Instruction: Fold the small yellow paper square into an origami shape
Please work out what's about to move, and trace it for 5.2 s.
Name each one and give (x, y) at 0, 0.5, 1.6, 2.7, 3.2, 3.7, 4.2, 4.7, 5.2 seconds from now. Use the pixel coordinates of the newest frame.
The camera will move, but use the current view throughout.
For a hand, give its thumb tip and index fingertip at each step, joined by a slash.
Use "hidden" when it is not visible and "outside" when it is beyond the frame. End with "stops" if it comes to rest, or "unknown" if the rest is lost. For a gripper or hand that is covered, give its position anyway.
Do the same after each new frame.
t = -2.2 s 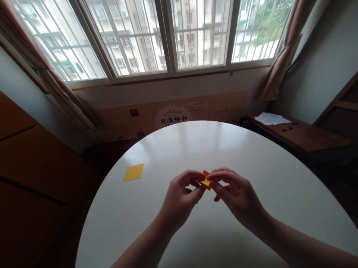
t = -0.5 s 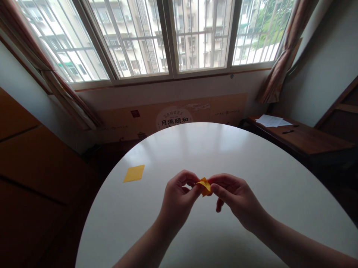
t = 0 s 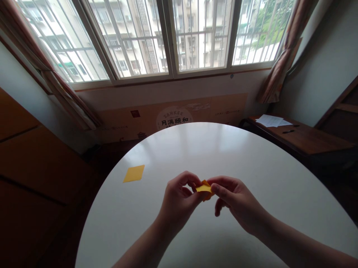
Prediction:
folded yellow origami paper: (205, 190) (203, 187) (205, 183) (208, 182) (207, 181) (207, 185) (207, 187) stops
left hand: (210, 189)/(201, 188) (207, 185)/(198, 183) (206, 185)/(201, 186) (206, 187)/(209, 179) (204, 185)/(208, 180) (206, 183)/(205, 182) (205, 184)/(204, 176) (204, 185)/(209, 182) (205, 181)/(208, 182)
right hand: (211, 188)/(203, 183) (209, 190)/(202, 184) (209, 187)/(203, 183) (208, 184)/(202, 181) (208, 185)/(202, 182) (203, 193)/(202, 178) (209, 192)/(208, 179) (212, 196)/(211, 190) (213, 196)/(209, 191)

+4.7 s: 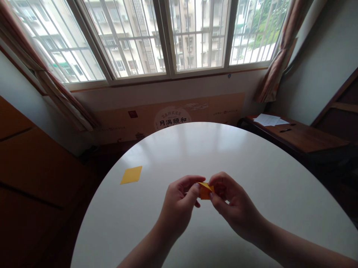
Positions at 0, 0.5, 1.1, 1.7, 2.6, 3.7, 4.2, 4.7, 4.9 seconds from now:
left hand: (202, 186)/(207, 182) (203, 182)/(206, 182) (198, 182)/(202, 178) (197, 182)/(203, 181) (201, 179)/(204, 179) (197, 178)/(207, 182) stops
right hand: (210, 197)/(209, 190) (212, 196)/(207, 191) (212, 194)/(206, 189) (214, 197)/(205, 190) (211, 196)/(203, 192) (211, 197)/(202, 190) (211, 197)/(203, 191) stops

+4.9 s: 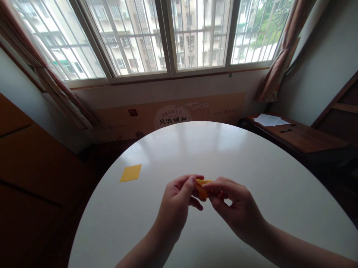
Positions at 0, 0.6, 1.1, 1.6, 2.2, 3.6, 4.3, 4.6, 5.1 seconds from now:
left hand: (198, 175)/(206, 181) (196, 179)/(203, 178) (196, 178)/(205, 182) (199, 177)/(207, 181) (201, 179)/(203, 180) (201, 183)/(200, 180) (204, 183)/(203, 182) stops
right hand: (211, 195)/(202, 192) (212, 192)/(205, 190) (211, 198)/(203, 197) (211, 197)/(204, 197) (210, 194)/(203, 188) (207, 192)/(207, 183) (206, 188)/(207, 186) (206, 188)/(206, 188) (207, 190)/(207, 185)

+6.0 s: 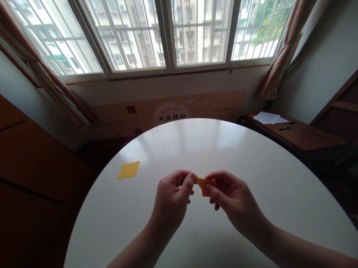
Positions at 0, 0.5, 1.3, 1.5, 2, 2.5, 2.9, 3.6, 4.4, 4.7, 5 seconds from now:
left hand: (196, 174)/(198, 183) (204, 180)/(203, 184) (207, 180)/(207, 188) (205, 179)/(205, 188) (202, 180)/(204, 187) (195, 173)/(197, 181) (200, 178)/(201, 180) (194, 175)/(195, 182) (191, 169)/(193, 182) (205, 179)/(204, 189) (205, 179)/(205, 189)
right hand: (205, 187)/(205, 183) (207, 185)/(208, 181) (205, 188)/(205, 181) (205, 187)/(206, 180) (202, 186)/(205, 192) (205, 184)/(208, 189) (205, 183)/(208, 190) (205, 185)/(211, 193) (207, 184)/(213, 191) (202, 188)/(204, 194) (204, 186)/(203, 190)

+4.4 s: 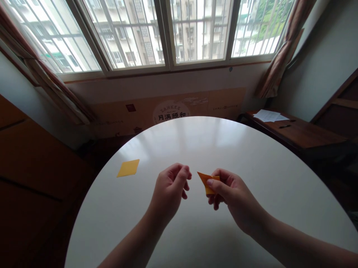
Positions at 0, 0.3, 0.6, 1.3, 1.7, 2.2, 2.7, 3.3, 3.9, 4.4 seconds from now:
folded yellow origami paper: (209, 183) (203, 185) (203, 186) (205, 188) (205, 183) (201, 186) (202, 190) (204, 198) (205, 186) (205, 180)
left hand: (190, 166)/(191, 179) (204, 177)/(202, 186) (203, 177)/(203, 186) (203, 178)/(203, 184) (193, 167)/(193, 174) (201, 176)/(200, 182) (202, 179)/(200, 187) (196, 175)/(193, 180) (201, 184)/(198, 188) (206, 186)/(201, 193)
right hand: (205, 181)/(212, 188) (200, 185)/(202, 191) (203, 183)/(202, 187) (204, 183)/(206, 191) (206, 177)/(211, 187) (202, 183)/(207, 191) (198, 183)/(200, 194) (197, 192)/(204, 200) (201, 191)/(202, 196) (201, 187)/(203, 193)

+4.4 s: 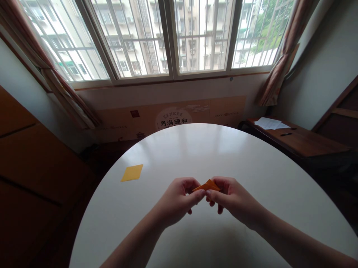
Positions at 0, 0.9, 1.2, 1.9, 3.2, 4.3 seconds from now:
folded yellow origami paper: (208, 186) (204, 185) (204, 185) (211, 177) (206, 191) (211, 177)
left hand: (208, 192)/(204, 199) (203, 196)/(204, 198) (200, 198)/(202, 199) (195, 193)/(194, 193) (201, 195)/(199, 198) (209, 188)/(209, 196)
right hand: (204, 193)/(206, 199) (206, 194)/(201, 195) (208, 196)/(205, 199) (211, 185)/(208, 188) (206, 188)/(205, 194) (208, 182)/(207, 181)

